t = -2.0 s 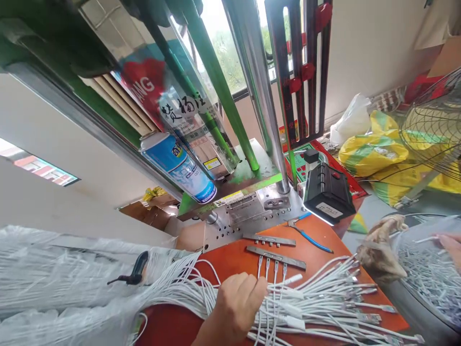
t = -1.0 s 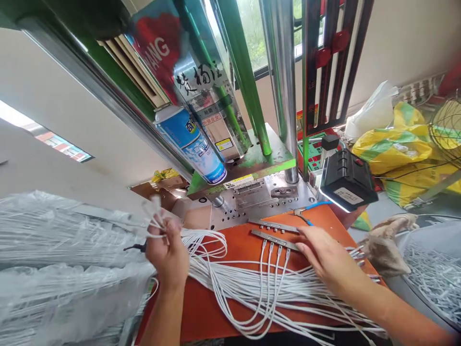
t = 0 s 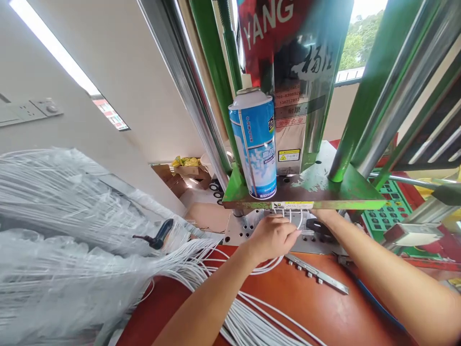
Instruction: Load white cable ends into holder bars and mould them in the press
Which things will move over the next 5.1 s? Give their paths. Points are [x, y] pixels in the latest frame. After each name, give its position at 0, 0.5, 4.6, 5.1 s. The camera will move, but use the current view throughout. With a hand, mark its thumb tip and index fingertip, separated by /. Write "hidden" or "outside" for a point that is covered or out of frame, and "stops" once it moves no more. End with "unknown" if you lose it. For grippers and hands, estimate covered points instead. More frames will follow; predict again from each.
bunch of four white cables: [288, 219] [290, 231] [291, 242] [291, 242]
bunch of four white cables: hidden hidden [290, 341] [318, 325]
left hand: [299, 233]/[290, 240] [287, 224]/[290, 211] [306, 326]/outside [342, 313]/[342, 333]

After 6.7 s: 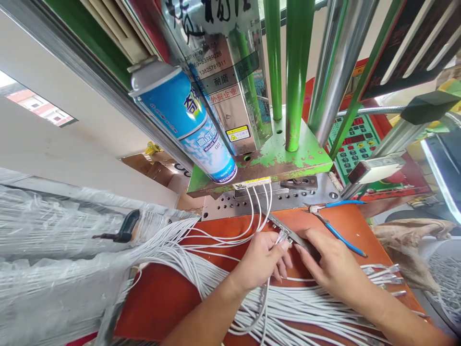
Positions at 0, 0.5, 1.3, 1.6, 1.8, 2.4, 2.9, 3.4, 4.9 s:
metal holder bar: [292, 235] [291, 230] [292, 229] [290, 231] [292, 234] [302, 243] [303, 246] [304, 252] [293, 247]
bunch of four white cables: [276, 259] [273, 254] [273, 257] [273, 260] [273, 263] [283, 275] [286, 276] [283, 282] [282, 272]
left hand: [291, 240]/[288, 255] [284, 240]/[279, 257] [277, 234]/[276, 247] [275, 236]/[273, 251] [276, 236]/[273, 252] [292, 239]/[287, 255] [279, 240]/[278, 252] [279, 240]/[278, 255] [264, 182]/[266, 185]
right hand: [301, 245]/[299, 245] [301, 244]/[297, 240] [302, 241]/[297, 236] [302, 244]/[297, 241] [301, 247]/[295, 244] [319, 265]/[311, 256] [324, 266]/[316, 259] [321, 274]/[318, 273] [320, 261]/[307, 243]

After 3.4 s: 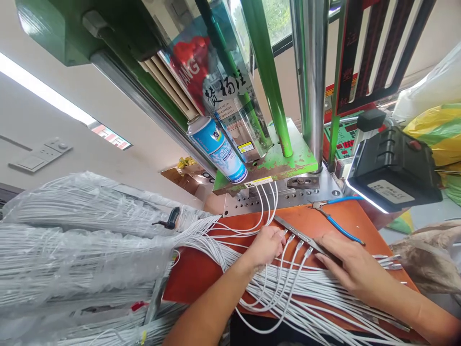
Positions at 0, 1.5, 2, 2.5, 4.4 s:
metal holder bar: [304, 238] [294, 234] [297, 237] stops
bunch of four white cables: [267, 203] [269, 198] [266, 192] [261, 195] [307, 283]
bunch of four white cables: [287, 263] [285, 254] stops
left hand: [284, 230]/[283, 242] [268, 182]/[271, 185] [268, 185]/[275, 187] [258, 179]/[267, 183] [290, 270]/[297, 262]
right hand: [317, 255]/[316, 256] [316, 245]/[307, 231] unknown

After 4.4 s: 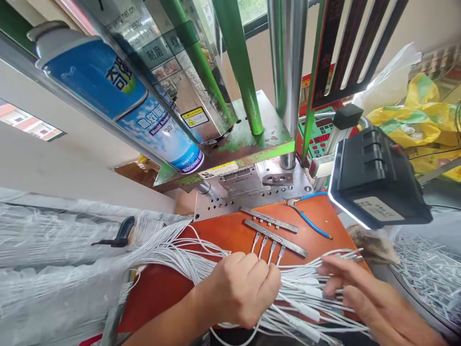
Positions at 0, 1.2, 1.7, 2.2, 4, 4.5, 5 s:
metal holder bar: [275, 238] [269, 236] [248, 183] hidden hidden hidden hidden
bunch of four white cables: [285, 293] [160, 214] hidden hidden hidden hidden hidden
bunch of four white cables: [266, 254] [264, 264] [250, 214] [241, 193] hidden [240, 205] [240, 205]
left hand: [267, 284]/[274, 273] [252, 293]/[247, 256] [258, 247]/[251, 250] [243, 192]/[250, 186] unknown

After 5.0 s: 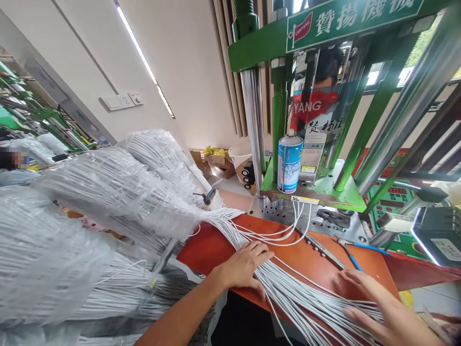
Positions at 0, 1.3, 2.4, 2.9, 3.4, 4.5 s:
bunch of four white cables: hidden hidden [332, 336] [331, 304] [328, 288] [310, 259]
left hand: [270, 300]/[275, 256] [297, 275]/[296, 240] outside [318, 315]/[302, 325] [339, 282]/[338, 298] [323, 254]/[317, 263]

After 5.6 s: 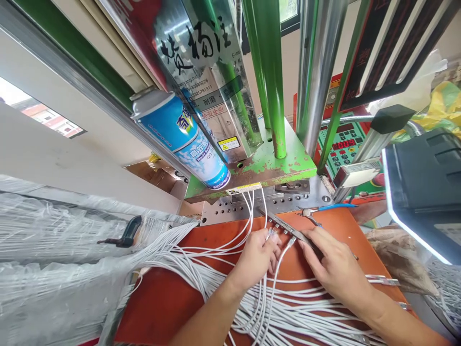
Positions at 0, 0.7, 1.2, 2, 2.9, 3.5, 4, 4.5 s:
metal holder bar: [290, 230] [294, 237] [293, 237] [292, 235] [293, 241] [274, 247] stops
bunch of four white cables: [254, 209] [254, 209] [254, 209] [254, 209] [254, 209] [253, 201] [252, 197] [268, 263]
bunch of four white cables: [274, 255] [271, 260] [270, 258] [273, 260] [273, 265] [283, 271] stops
left hand: [282, 235]/[283, 248] [294, 238]/[285, 250] [282, 235]/[276, 246] [279, 240]/[269, 250] [274, 235]/[264, 247] [247, 192]/[247, 193] [250, 179]/[259, 185] [263, 273]/[281, 280]
right hand: [302, 243]/[299, 241] [302, 249]/[303, 253] [304, 247]/[303, 249] [306, 245]/[304, 246] [304, 254]/[299, 247] unknown

